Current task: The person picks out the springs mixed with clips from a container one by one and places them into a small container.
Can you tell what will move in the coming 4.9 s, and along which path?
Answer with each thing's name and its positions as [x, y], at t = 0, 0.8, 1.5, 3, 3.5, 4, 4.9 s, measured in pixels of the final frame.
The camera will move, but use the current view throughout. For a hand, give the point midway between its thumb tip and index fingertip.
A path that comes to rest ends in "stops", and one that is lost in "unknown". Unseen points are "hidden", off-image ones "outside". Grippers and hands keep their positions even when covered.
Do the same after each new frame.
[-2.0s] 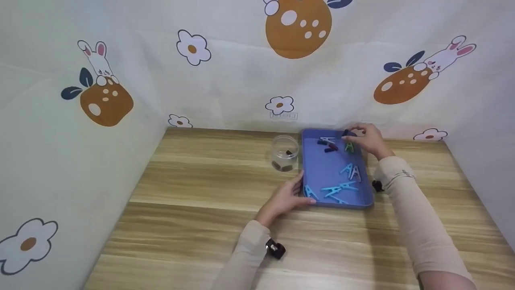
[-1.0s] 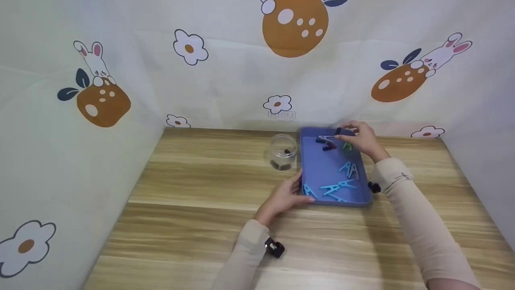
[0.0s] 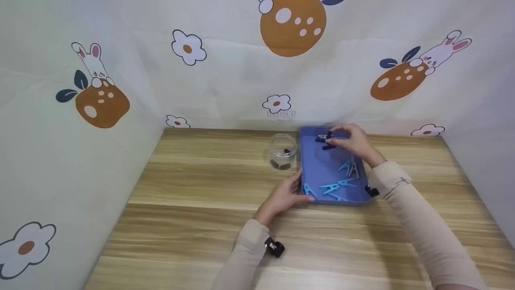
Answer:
short black spring: [329, 135] [313, 138] [300, 142] hidden hidden hidden hidden
right hand: [327, 140] [310, 142] [297, 146] [290, 147] [300, 141] [310, 138] [328, 139]

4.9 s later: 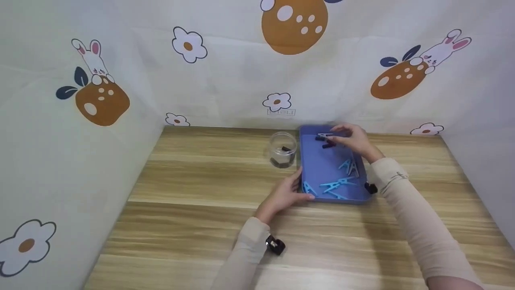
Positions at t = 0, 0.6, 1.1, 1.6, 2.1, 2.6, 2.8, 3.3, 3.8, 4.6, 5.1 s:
right hand: [328, 137] [332, 138] [335, 141] [334, 143] [335, 146] [334, 146] [333, 146] [333, 145] [332, 142] stops

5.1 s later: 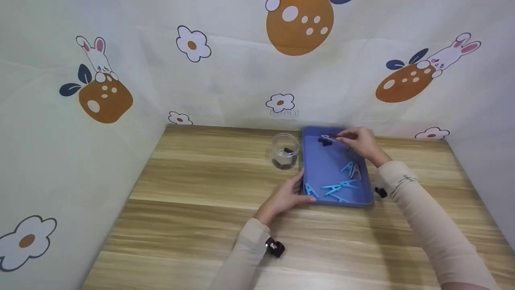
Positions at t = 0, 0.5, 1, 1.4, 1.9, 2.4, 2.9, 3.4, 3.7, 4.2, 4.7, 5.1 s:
dark red spring: [333, 136] [329, 135] [326, 135] [321, 134] [316, 135] [310, 135] [306, 136] [302, 136] [299, 137] [296, 138] [293, 139] [292, 141]
right hand: [335, 140] [331, 140] [327, 139] [323, 139] [317, 139] [312, 139] [308, 140] [304, 140] [301, 142] [297, 143] [294, 144] [293, 145]

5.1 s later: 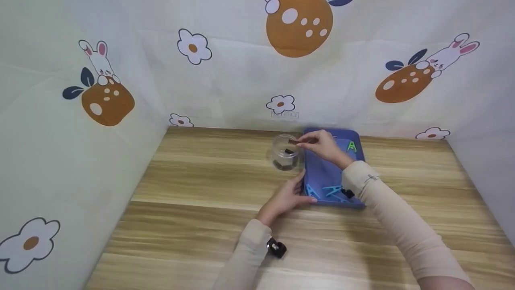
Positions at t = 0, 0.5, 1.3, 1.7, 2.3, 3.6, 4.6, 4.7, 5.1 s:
dark red spring: [293, 142] [293, 142] [286, 162] stops
right hand: [294, 146] [295, 146] [300, 142] [304, 140] [312, 139] [322, 140] [327, 144] stops

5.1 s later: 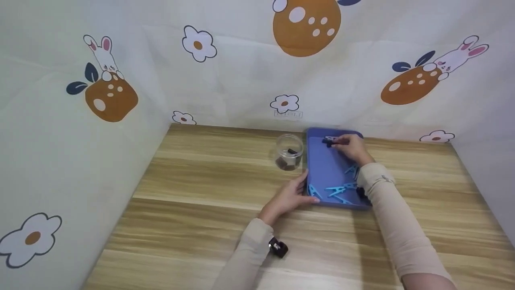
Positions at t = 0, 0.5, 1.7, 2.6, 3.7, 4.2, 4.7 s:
short black spring: [331, 145] [331, 146] [330, 142] [327, 141] [317, 139] [313, 138] [308, 139]
right hand: [331, 147] [331, 150] [330, 147] [328, 145] [316, 143] [312, 143] [307, 143]

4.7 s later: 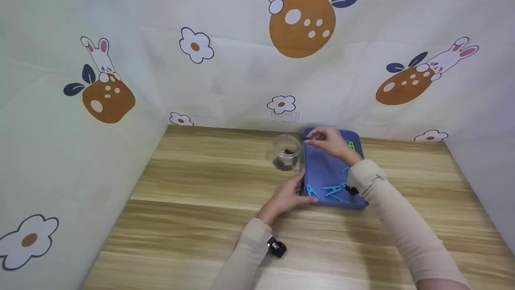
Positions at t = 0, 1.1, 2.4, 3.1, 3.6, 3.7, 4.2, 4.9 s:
short black spring: [305, 139] [297, 140] [291, 148] hidden hidden hidden hidden hidden
right hand: [304, 143] [294, 146] [291, 148] [299, 142] [306, 140] [308, 140] [313, 139] [319, 141]

